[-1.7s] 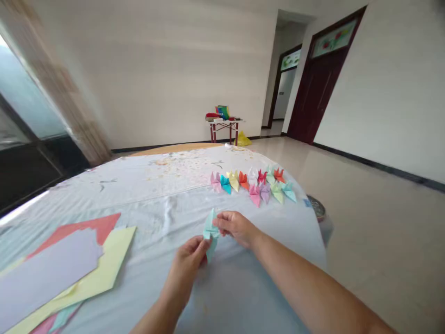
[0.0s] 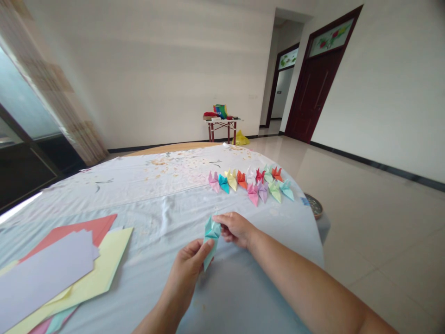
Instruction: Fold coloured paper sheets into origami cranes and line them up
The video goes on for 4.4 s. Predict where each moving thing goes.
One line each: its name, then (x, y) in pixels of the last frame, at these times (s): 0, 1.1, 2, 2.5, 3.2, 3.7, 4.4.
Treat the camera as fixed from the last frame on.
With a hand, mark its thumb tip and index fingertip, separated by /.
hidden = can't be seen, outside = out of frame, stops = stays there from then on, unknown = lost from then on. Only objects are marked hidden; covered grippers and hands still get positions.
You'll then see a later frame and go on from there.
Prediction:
light turquoise origami crane: (211, 238) (215, 221) (241, 194) stops
left hand: (214, 239)/(214, 252) (207, 235)/(211, 242) (212, 238)/(216, 245) (231, 266)/(234, 254) (208, 275)/(211, 258) (196, 264)/(199, 270) (211, 280)/(217, 286)
right hand: (213, 219)/(222, 225) (222, 210)/(221, 209) (246, 189)/(245, 192) (228, 208)/(225, 206) (226, 226)/(222, 227) (220, 234)/(215, 236) (220, 233)/(214, 230)

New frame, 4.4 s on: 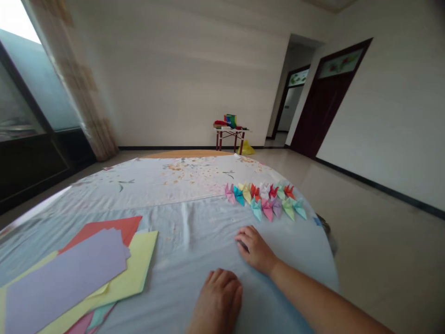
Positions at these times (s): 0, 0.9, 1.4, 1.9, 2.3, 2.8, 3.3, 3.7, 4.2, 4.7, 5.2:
yellow square paper sheet: (134, 264) (134, 264) (134, 264) (141, 255) (142, 251) (151, 242) (236, 233) (235, 247) (234, 246) (235, 250) (237, 254)
left hand: (239, 289)/(243, 296) (240, 304)/(243, 300) (133, 302)/(133, 278) (126, 293)/(127, 294) (135, 275)/(136, 277) (163, 261)/(165, 259) (222, 260)/(224, 257) (223, 270)/(224, 267) (218, 257)/(212, 270) (220, 256)/(212, 246) (225, 266)/(226, 264)
right hand: (240, 244)/(234, 241) (242, 247)/(235, 244) (241, 243)/(237, 241) (242, 244)/(237, 242) (242, 244)/(237, 243) (242, 245)/(237, 244) (247, 237)/(245, 224) (251, 248)/(246, 245) (254, 251)/(250, 250) (251, 245)/(248, 226) (254, 249)/(248, 229)

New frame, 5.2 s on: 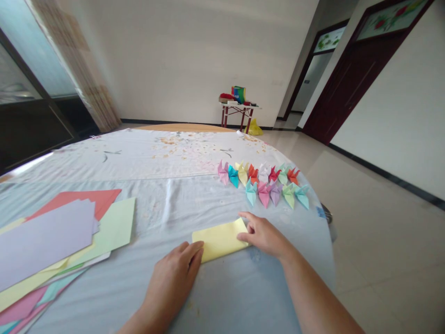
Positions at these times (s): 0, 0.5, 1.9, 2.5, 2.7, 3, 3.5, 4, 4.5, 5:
yellow square paper sheet: (220, 239) (221, 240) (212, 238) (221, 238) (222, 239) (217, 240) (215, 241) (220, 240) (222, 252) (224, 253)
left hand: (201, 253)/(205, 250) (202, 253)/(205, 254) (208, 255)/(205, 251) (206, 256)/(204, 248) (206, 256)/(205, 248) (205, 257)/(205, 247) (193, 257)/(192, 249) (213, 260)/(216, 260) (212, 277)/(220, 257) (215, 274)/(222, 257)
right hand: (240, 237)/(237, 213) (240, 237)/(238, 214) (213, 249)/(218, 215) (245, 241)/(255, 210) (250, 231)/(258, 203) (215, 247)/(224, 214) (215, 250)/(225, 215) (229, 231)/(228, 219) (234, 239)/(226, 233) (231, 236)/(223, 229)

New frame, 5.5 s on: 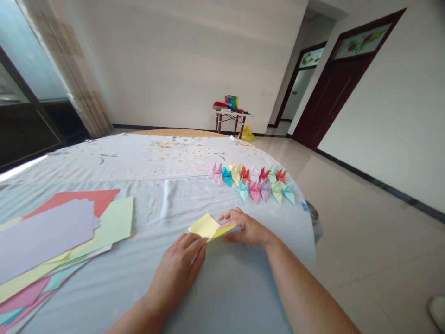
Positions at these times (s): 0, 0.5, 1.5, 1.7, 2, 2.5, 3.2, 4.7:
left hand: (205, 250)/(211, 246) (200, 250)/(198, 228) (209, 261)/(206, 243) (205, 254)/(206, 246) (196, 248)/(203, 242) (197, 252)/(203, 242) (203, 247)/(201, 244) (204, 252)/(200, 245)
right hand: (226, 243)/(217, 232) (217, 233)/(215, 216) (216, 233)/(213, 215) (216, 233)/(213, 215) (216, 234)/(213, 215) (216, 234)/(213, 215) (216, 234)/(213, 216) (225, 232)/(230, 206)

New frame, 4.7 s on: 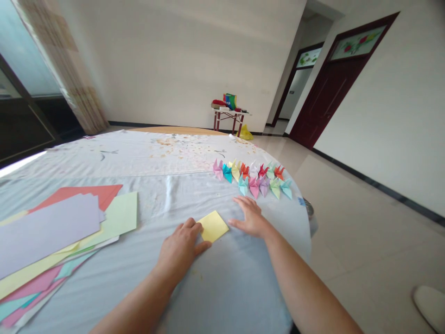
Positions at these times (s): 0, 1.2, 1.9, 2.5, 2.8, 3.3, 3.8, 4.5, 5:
yellow square paper sheet: (213, 226) (210, 232) (202, 227) (202, 222) (200, 215) (201, 220) (209, 226) stops
left hand: (207, 242)/(203, 236) (182, 215)/(188, 213) (190, 219)/(186, 208) (188, 219)/(184, 208) (190, 226)/(197, 221) (196, 237)/(205, 237) (202, 237)/(210, 230) (208, 240)/(216, 237) (211, 243)/(221, 230)
right hand: (227, 224)/(231, 200) (213, 226)/(211, 217) (206, 212)/(202, 211) (212, 207)/(210, 206) (217, 211)/(217, 210) (227, 219)/(212, 208) (226, 229)/(221, 229) (221, 219)/(224, 218) (221, 219)/(223, 217)

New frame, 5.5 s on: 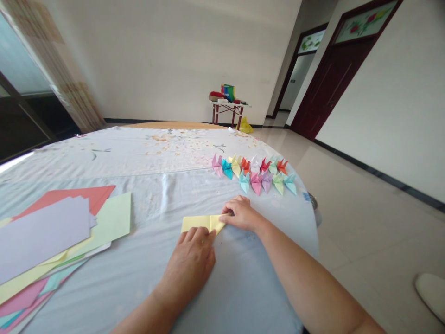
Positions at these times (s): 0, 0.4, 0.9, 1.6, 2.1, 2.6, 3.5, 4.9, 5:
left hand: (212, 249)/(221, 238) (212, 249)/(220, 237) (214, 245)/(220, 236) (220, 250)/(224, 232) (219, 248)/(224, 232) (219, 248)/(224, 233) (220, 243)/(219, 238) (202, 235)/(204, 227) (206, 239)/(210, 234)
right hand: (220, 220)/(223, 217) (219, 219)/(223, 217) (219, 219)/(223, 215) (219, 220)/(225, 202) (224, 218)/(231, 198) (220, 223)/(228, 218) (218, 226)/(221, 214) (217, 222)/(212, 211) (218, 222)/(213, 210)

